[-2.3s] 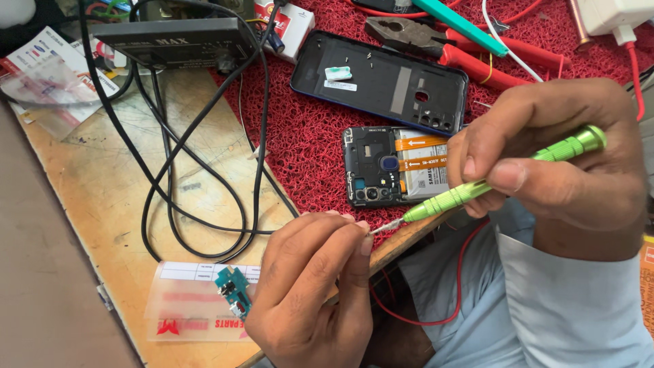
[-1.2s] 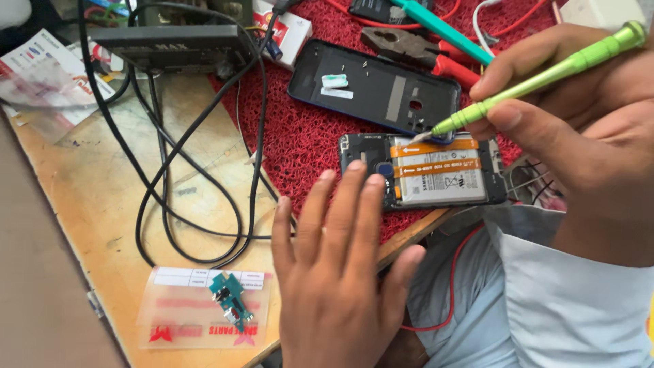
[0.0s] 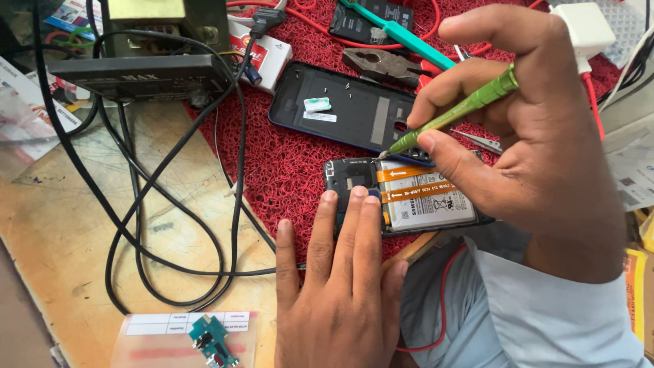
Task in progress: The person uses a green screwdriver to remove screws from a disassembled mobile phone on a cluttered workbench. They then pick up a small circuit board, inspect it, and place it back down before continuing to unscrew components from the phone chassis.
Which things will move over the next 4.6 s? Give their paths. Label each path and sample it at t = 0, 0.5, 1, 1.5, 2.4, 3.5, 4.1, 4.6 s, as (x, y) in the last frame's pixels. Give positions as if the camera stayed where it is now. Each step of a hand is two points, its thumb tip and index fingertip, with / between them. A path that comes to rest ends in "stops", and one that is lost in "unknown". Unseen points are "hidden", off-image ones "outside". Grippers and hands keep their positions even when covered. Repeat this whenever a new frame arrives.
green screwdriver: (453, 116) (434, 125) (411, 113) (408, 121) (412, 112) (412, 109) (408, 127) (417, 40)
opened phone with exposed battery: (407, 193) (403, 194) (403, 196) (399, 197) (401, 196) (404, 194) (400, 203) (427, 206)
left hand: (401, 261)/(364, 200) (399, 261)/(363, 200) (397, 261)/(366, 200) (394, 260)/(365, 201) (396, 260)/(368, 203) (397, 257)/(366, 194) (402, 267)/(365, 201) (405, 274)/(367, 206)
right hand: (425, 142)/(464, 32) (412, 142)/(431, 66) (388, 139)/(410, 73) (361, 139)/(389, 71) (376, 138)/(412, 81) (385, 137)/(425, 80) (401, 149)/(429, 98) (414, 48)/(454, 3)

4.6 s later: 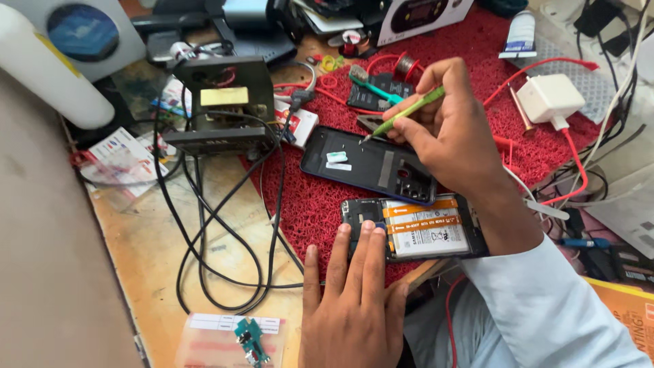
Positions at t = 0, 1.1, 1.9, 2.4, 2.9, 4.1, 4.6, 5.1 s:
green screwdriver: (404, 113) (448, 181) (438, 176) stops
left hand: (403, 285)/(371, 230) (397, 278)/(366, 226) (401, 265)/(375, 222) (402, 266)/(373, 222) (399, 266)/(368, 223) (404, 269)/(368, 223) unknown
right hand: (402, 119)/(425, 91) (442, 193)/(477, 145) (432, 190)/(460, 148) (433, 191)/(460, 151) (434, 194)/(460, 154) (434, 189)/(456, 143) (430, 190)/(452, 145) (429, 191)/(451, 147)

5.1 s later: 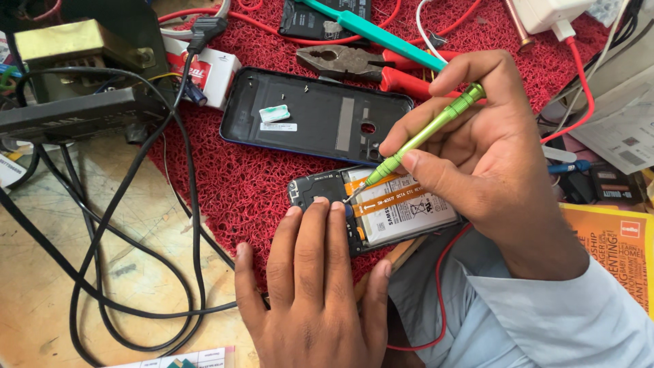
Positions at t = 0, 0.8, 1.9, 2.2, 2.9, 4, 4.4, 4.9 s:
green screwdriver: (419, 140) (417, 139) (355, 198) (372, 181) (367, 184) (385, 175) (379, 178) (367, 194)
opened phone with exposed battery: (375, 208) hidden (354, 245) (367, 233) (384, 236) (418, 210) (408, 215) (397, 231)
right hand: (411, 157)/(443, 88) (409, 153)/(446, 92) (332, 215)/(341, 170) (344, 210)/(357, 143) (363, 217)/(365, 168) (372, 201)/(375, 152) (369, 204)/(365, 155) (374, 215)/(363, 173)

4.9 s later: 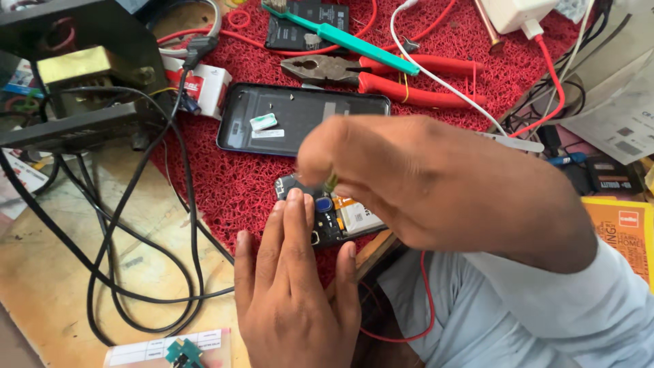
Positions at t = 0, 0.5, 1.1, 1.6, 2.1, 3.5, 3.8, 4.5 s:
green screwdriver: (331, 182) (338, 174) (410, 49) outside (407, 52) (400, 57) (395, 75) (472, 62)
opened phone with exposed battery: (347, 208) (347, 210) (362, 223) (374, 206) (371, 216) (366, 231) stops
left hand: (347, 246)/(292, 199) (346, 254)/(289, 206) (340, 265)/(288, 219) (358, 258)/(310, 214) (447, 243)/(443, 197) (386, 213)/(345, 180) (344, 144)/(315, 130) (332, 152)/(320, 136)
right hand: (342, 202)/(322, 163) (334, 195)/(333, 154) (393, 44)/outside outside (425, 40)/(442, 12) (424, 43)/(433, 10) (421, 51)/(424, 27) (483, 60)/(503, 0)

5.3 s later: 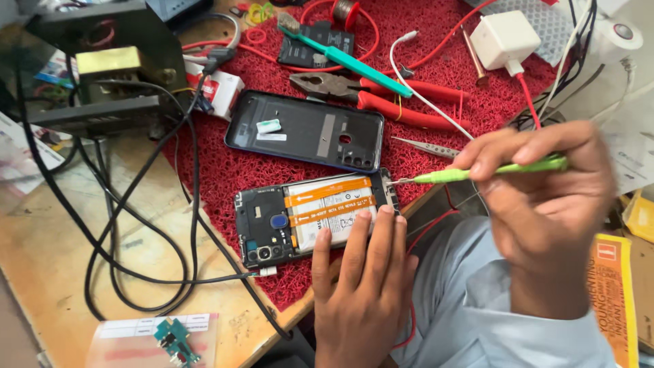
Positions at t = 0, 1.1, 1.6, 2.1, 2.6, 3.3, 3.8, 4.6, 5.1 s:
green screwdriver: (480, 172) (440, 163) (438, 164) (440, 165) (450, 163) (442, 168) (390, 148) (405, 176) (405, 159)
left hand: (408, 257)/(396, 219) (391, 243)/(388, 206) (392, 241)/(388, 205) (391, 239)/(387, 206) (390, 239)/(386, 205) (392, 241)/(386, 206) (388, 253)/(386, 209) (397, 259)/(388, 218) (393, 234)/(390, 219)
right hand: (482, 174)/(516, 157) (454, 158)/(475, 138) (448, 159)/(474, 139) (446, 162)/(475, 140) (452, 158)/(486, 141) (444, 163)/(477, 147) (354, 170)/(373, 128) (393, 192)/(411, 149) (375, 187)/(399, 136)

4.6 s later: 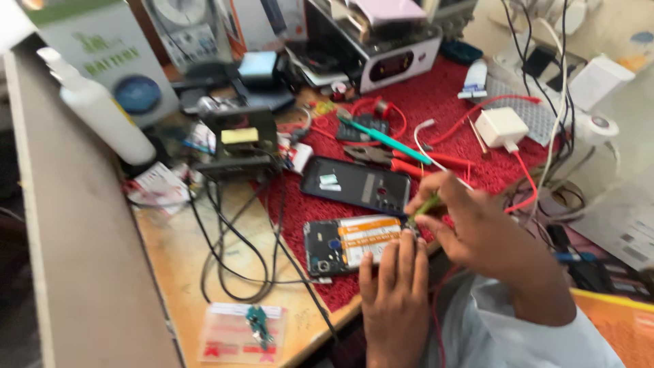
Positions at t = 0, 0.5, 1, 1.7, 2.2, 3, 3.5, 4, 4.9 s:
green screwdriver: (426, 208) (427, 198) (426, 209) (424, 210) (420, 210) (421, 213) (428, 199) (426, 211) (415, 158)
left hand: (425, 278)/(417, 244) (421, 258)/(418, 245) (420, 261)/(417, 241) (421, 264)/(416, 241) (420, 263)/(416, 240) (424, 258)/(418, 244) (421, 262)/(416, 240) (422, 263)/(417, 242) (418, 274)/(417, 241)
right hand: (419, 219)/(430, 189) (405, 217)/(423, 182) (412, 222)/(422, 185) (417, 223)/(416, 186) (422, 220)/(418, 190) (419, 225)/(414, 191) (415, 210)/(430, 177) (424, 218)/(433, 188) (403, 165)/(423, 141)

